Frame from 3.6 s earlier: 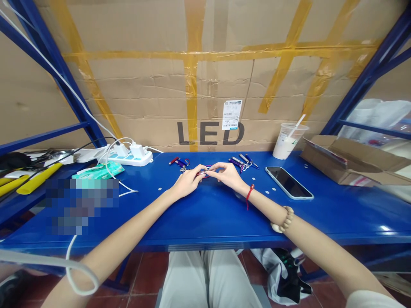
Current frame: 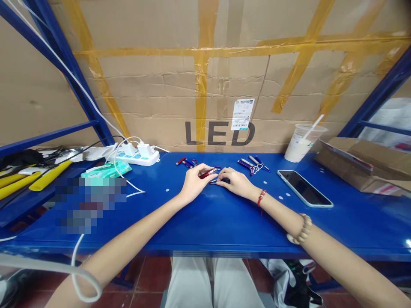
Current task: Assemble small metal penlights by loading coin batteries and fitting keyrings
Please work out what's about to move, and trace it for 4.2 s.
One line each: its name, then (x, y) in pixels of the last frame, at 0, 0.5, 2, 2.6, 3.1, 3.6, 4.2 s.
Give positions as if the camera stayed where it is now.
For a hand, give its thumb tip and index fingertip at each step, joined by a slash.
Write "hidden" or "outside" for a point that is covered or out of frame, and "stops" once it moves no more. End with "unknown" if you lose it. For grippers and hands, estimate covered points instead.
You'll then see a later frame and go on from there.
red penlight body: (207, 174) (203, 170) (199, 168) (203, 172) (210, 177) (208, 174) (209, 178)
red penlight barrel cap: (214, 182) (221, 172) (222, 175) (217, 177) (221, 165) (217, 168) (224, 178)
left hand: (218, 174)/(214, 171) (211, 165)/(210, 174) (211, 169)/(202, 172) (213, 171)/(204, 176) (217, 178)/(212, 183) (214, 173)/(210, 181) (214, 180)/(213, 178)
right hand: (216, 182)/(217, 184) (222, 170)/(220, 173) (215, 180)/(211, 172) (214, 181)/(218, 188) (223, 167)/(217, 169) (218, 173)/(212, 169) (216, 179)/(210, 174)

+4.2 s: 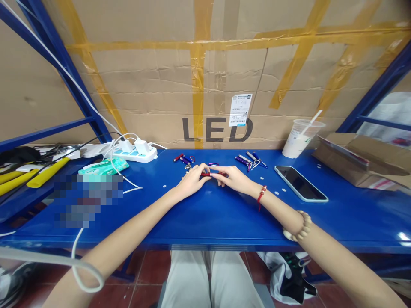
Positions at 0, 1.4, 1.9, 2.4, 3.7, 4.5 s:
purple penlight body: (186, 160) hidden hidden (182, 158) (181, 168) (188, 160)
left hand: (211, 176)/(209, 174) (177, 166)/(189, 161) (184, 165)/(186, 163) (187, 156)/(189, 155) (188, 180)/(184, 170) (199, 171)/(190, 163)
right hand: (213, 174)/(207, 170) (228, 165)/(225, 165) (221, 171)/(219, 172) (218, 174)/(215, 172) (218, 173)/(215, 173) (215, 167)/(213, 159)

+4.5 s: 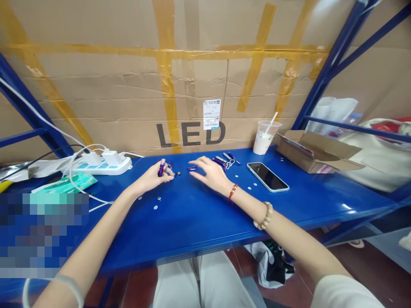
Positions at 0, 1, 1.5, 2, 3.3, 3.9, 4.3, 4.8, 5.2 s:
purple penlight body: (161, 169) (174, 172) (177, 173) (182, 173) (155, 161) (158, 171) (157, 170) (170, 171) (172, 171)
left hand: (176, 178)/(166, 171) (190, 173)/(178, 174) (185, 165)/(184, 178) (186, 171)/(189, 177) (160, 154)/(163, 164) (161, 180)/(160, 174) (163, 178)/(160, 172) (188, 178)/(174, 173) (185, 167)/(179, 174)
right hand: (192, 172)/(190, 164) (189, 176)/(187, 174) (191, 171)/(191, 171) (189, 171)/(188, 171) (192, 173)/(188, 168) (191, 176)/(187, 177) stops

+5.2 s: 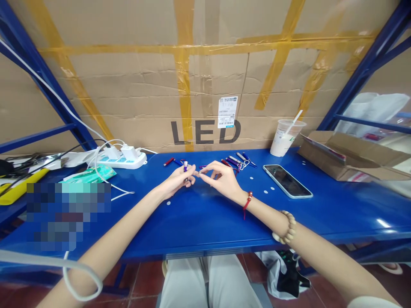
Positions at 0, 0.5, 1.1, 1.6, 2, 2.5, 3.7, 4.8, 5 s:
purple penlight body: (186, 169) (193, 174) (194, 175) (172, 164) (175, 167) (176, 169) (183, 172) (175, 168) (175, 168)
silver coin battery: (171, 195) (171, 195) (171, 195) (171, 195) (171, 195) (172, 196) (194, 187) hidden hidden
left hand: (198, 165)/(191, 172) (198, 165)/(197, 177) (200, 168)/(199, 179) (175, 144)/(175, 163) (178, 145)/(178, 164) (179, 148)/(179, 166) (186, 163)/(184, 174) (178, 160)/(176, 168) (177, 161)/(178, 168)
right hand: (201, 174)/(201, 174) (202, 168)/(202, 170) (201, 172)/(202, 171) (203, 174)/(200, 166) (182, 208)/(173, 193) (180, 211)/(172, 197) (193, 187)/(194, 187) (202, 170)/(201, 165) (201, 176)/(199, 167)

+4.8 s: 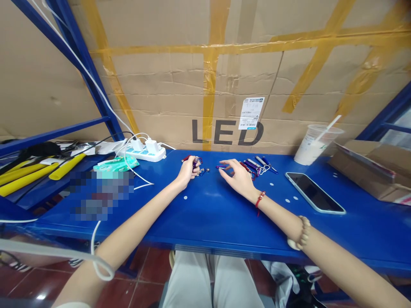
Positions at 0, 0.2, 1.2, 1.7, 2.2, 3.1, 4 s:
purple penlight body: (195, 164) (194, 165) (206, 170) (207, 165) (212, 165) (210, 172) (200, 166)
silver coin battery: hidden hidden (217, 174) (222, 160) (219, 162) (218, 167) hidden
left hand: (197, 157)/(196, 165) (197, 158)/(197, 164) (208, 163)/(208, 171) (211, 160)/(211, 165) (214, 163)/(217, 163) (215, 172)/(213, 174) (210, 160)/(205, 167)
right hand: (221, 169)/(220, 164) (218, 175)/(217, 166) (219, 176)/(215, 176) (222, 162)/(221, 160) (219, 162)/(216, 162) (219, 166)/(220, 171) (222, 173)/(222, 175)

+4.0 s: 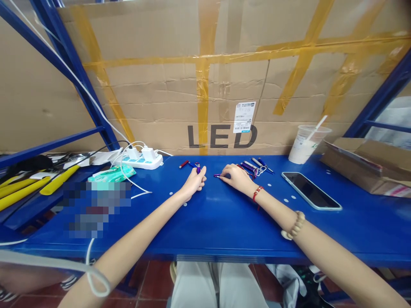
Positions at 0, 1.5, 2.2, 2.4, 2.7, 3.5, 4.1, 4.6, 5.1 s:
purple penlight body: (198, 171) (202, 172) (210, 175) (208, 172) (207, 177) (241, 168) (244, 167) stops
purple penlight barrel cap: (218, 176) (214, 180) (216, 165) (214, 167) (219, 177) (246, 172) (249, 172) stops
blue penlight body: (192, 165) (192, 165) (192, 165) (192, 165) (192, 165) hidden hidden (182, 153) (187, 156)
left hand: (208, 164)/(203, 172) (215, 173)/(203, 173) (216, 176)/(213, 179) (213, 173)/(211, 178) (214, 179)/(212, 178) (188, 173)/(200, 167) (192, 172)/(200, 169) (184, 154)/(181, 149) (189, 153)/(186, 151)
right hand: (220, 177)/(220, 179) (212, 184)/(212, 186) (217, 169)/(211, 166) (215, 170)/(209, 167) (212, 182)/(210, 160) (245, 172)/(245, 172) (208, 183)/(204, 177) (200, 190)/(197, 182) (197, 194)/(192, 190)

